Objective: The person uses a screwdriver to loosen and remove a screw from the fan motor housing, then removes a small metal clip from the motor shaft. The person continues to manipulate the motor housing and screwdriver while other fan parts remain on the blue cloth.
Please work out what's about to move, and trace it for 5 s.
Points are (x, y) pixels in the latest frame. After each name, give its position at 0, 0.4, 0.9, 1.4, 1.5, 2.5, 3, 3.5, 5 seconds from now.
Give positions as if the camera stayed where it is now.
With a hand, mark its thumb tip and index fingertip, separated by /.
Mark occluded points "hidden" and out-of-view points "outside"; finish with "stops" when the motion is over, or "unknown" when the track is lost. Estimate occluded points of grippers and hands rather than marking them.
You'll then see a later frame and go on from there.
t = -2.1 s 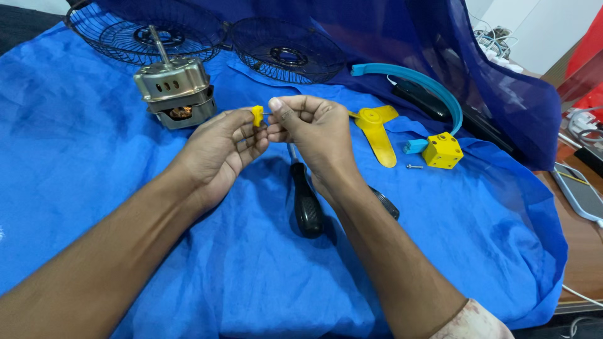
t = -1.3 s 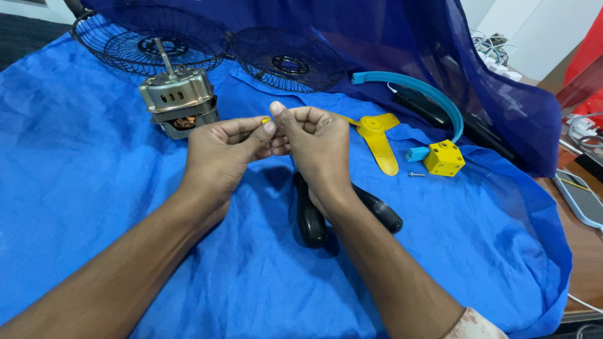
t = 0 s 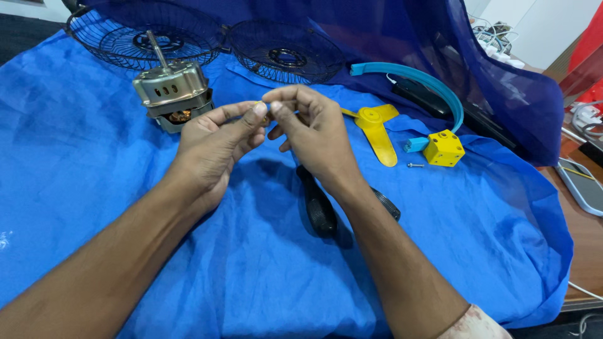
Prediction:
small yellow two-pin plug: (265, 117) (266, 115) (260, 116) (265, 112) (267, 109) (346, 123) (412, 155) (358, 127) (358, 127)
yellow fan blade: (370, 119) (370, 119) (370, 119) (370, 119) (370, 119) (370, 119) (370, 119) (376, 85) (318, 60)
left hand: (258, 109)/(263, 109) (256, 108)/(267, 114) (248, 107)/(254, 124) (255, 109)/(260, 117) (253, 110)/(259, 114) (255, 112)/(250, 132) (252, 113)/(248, 133) (236, 94)/(235, 128) (163, 80)/(186, 99)
right hand: (271, 103)/(264, 101) (272, 101)/(276, 117) (257, 128)/(257, 107) (262, 121)/(267, 106) (264, 120)/(268, 105) (343, 133)/(353, 128) (399, 136)/(413, 134) (393, 121)/(392, 130) (398, 152)/(410, 154)

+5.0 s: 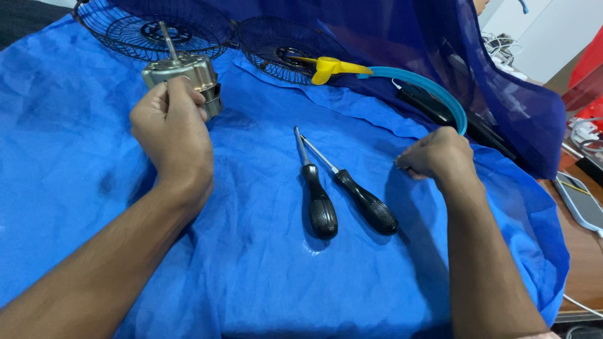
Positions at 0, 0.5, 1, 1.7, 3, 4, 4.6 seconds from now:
metal fan motor: (183, 83) (183, 83) (183, 83) (183, 83) (183, 83) (235, 94) (207, 80)
black-handled flathead screwdriver: (316, 189) (316, 189) (316, 189) (316, 189) (320, 184) (335, 137) (332, 156)
small silver bolt: hidden hidden (434, 171) (434, 168) (395, 152) stops
left hand: (182, 81)/(202, 100) (186, 85)/(203, 102) (189, 87)/(207, 107) (200, 87)/(211, 108) (184, 63)/(192, 86) (237, 88)/(229, 101) (213, 87)/(166, 44)
right hand: (400, 162)/(411, 165) (418, 141)/(423, 146) (441, 182)/(448, 172) (434, 170)/(444, 167) (302, 186)/(334, 186) (320, 136)/(315, 147) (313, 159)/(322, 154)

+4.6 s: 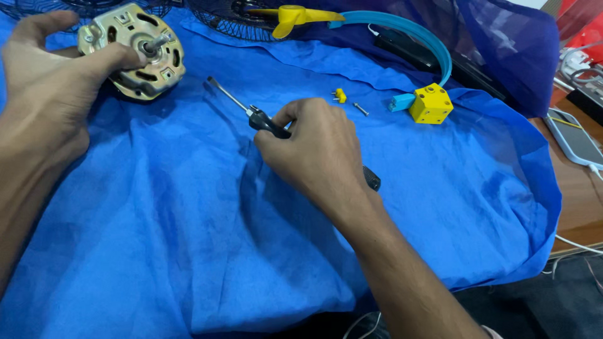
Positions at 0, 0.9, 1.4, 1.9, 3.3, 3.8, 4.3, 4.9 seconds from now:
metal fan motor: (134, 53) (162, 70) (162, 66) (167, 67) (162, 67) (168, 70) stops
black-handled flathead screwdriver: (269, 127) (333, 144) stops
black-handled Phillips screwdriver: (368, 177) (321, 162) (271, 120) (233, 112) (205, 103) (210, 93) (208, 103) (211, 94)
left hand: (135, 59)/(70, 10) (162, 83)/(117, 38) (162, 68)/(120, 36) (161, 66)/(131, 36) (160, 65)/(126, 32) (171, 74)/(141, 31) (168, 70)/(140, 29) (168, 67)/(140, 29)
right hand: (266, 134)/(279, 127) (328, 182)/(348, 167) (272, 147)/(278, 144) (239, 120)/(233, 129) (205, 122)/(224, 130) (215, 116)/(235, 110) (221, 126)/(230, 101) (213, 112)/(229, 106)

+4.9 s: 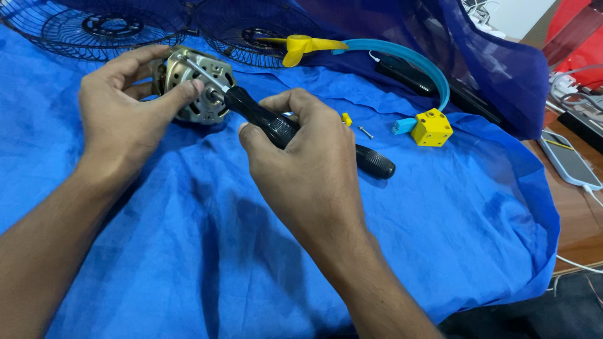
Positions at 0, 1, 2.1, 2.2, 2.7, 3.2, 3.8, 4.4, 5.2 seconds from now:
metal fan motor: (193, 86) (199, 87) (209, 88) (210, 89) (205, 87) (206, 90) (211, 92) (212, 94) (217, 91)
black-handled Phillips screwdriver: (253, 112) (259, 118) (278, 127) (280, 123) (277, 137) (277, 135) (280, 130) (283, 129) (288, 128)
left hand: (197, 85)/(172, 49) (207, 92)/(186, 49) (226, 112)/(198, 51) (233, 109)/(198, 55) (221, 93)/(193, 58) (223, 93)/(195, 57) (219, 86)/(199, 57) (225, 101)/(198, 58) (217, 109)/(209, 93)
right hand: (249, 128)/(261, 122) (266, 118)/(255, 128) (311, 116)/(292, 142) (312, 121)/(297, 138) (305, 136)/(274, 157) (304, 132)/(287, 146) (301, 127)/(296, 127) (303, 130)/(300, 132) (308, 123)/(303, 138)

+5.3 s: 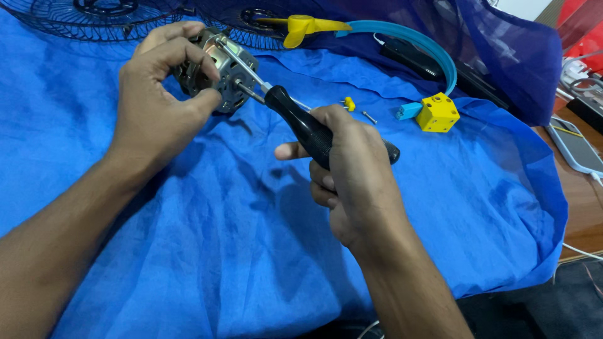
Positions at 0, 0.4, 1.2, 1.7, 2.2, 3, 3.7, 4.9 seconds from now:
left hand: (215, 90)/(209, 79) (197, 88)/(209, 87) (170, 62)/(197, 88) (177, 75)/(199, 87) (196, 72)/(200, 83) (193, 73)/(195, 74) (199, 78)/(199, 77) (160, 46)/(189, 84)
right hand: (320, 110)/(308, 125) (300, 109)/(300, 123) (329, 102)/(315, 112) (334, 97)/(320, 103) (341, 99)/(326, 112) (337, 100)/(324, 112) (340, 102)/(324, 108) (339, 102)/(326, 113)

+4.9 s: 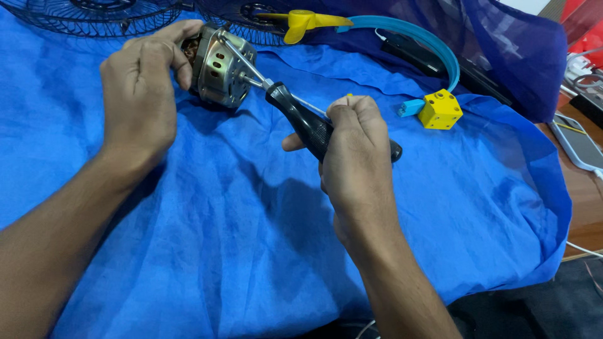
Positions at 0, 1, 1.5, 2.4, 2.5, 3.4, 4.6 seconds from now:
metal fan motor: (219, 66) (208, 66) (208, 70) (204, 70) (206, 69) (206, 70) (208, 74)
black-handled Phillips screwdriver: (290, 107) (273, 110) (283, 111) (285, 114) (287, 107) (292, 108) (284, 116)
left hand: (155, 40)/(186, 79) (219, 87)/(180, 35) (220, 84)/(184, 34) (217, 81)/(180, 31) (215, 80)/(179, 34) (216, 80)/(179, 32) (217, 76)/(181, 39)
right hand: (340, 98)/(327, 109) (284, 116)/(281, 140) (309, 108)/(295, 132) (286, 122)/(303, 107) (290, 120)/(317, 94) (327, 95)/(313, 109) (288, 121)/(303, 106)

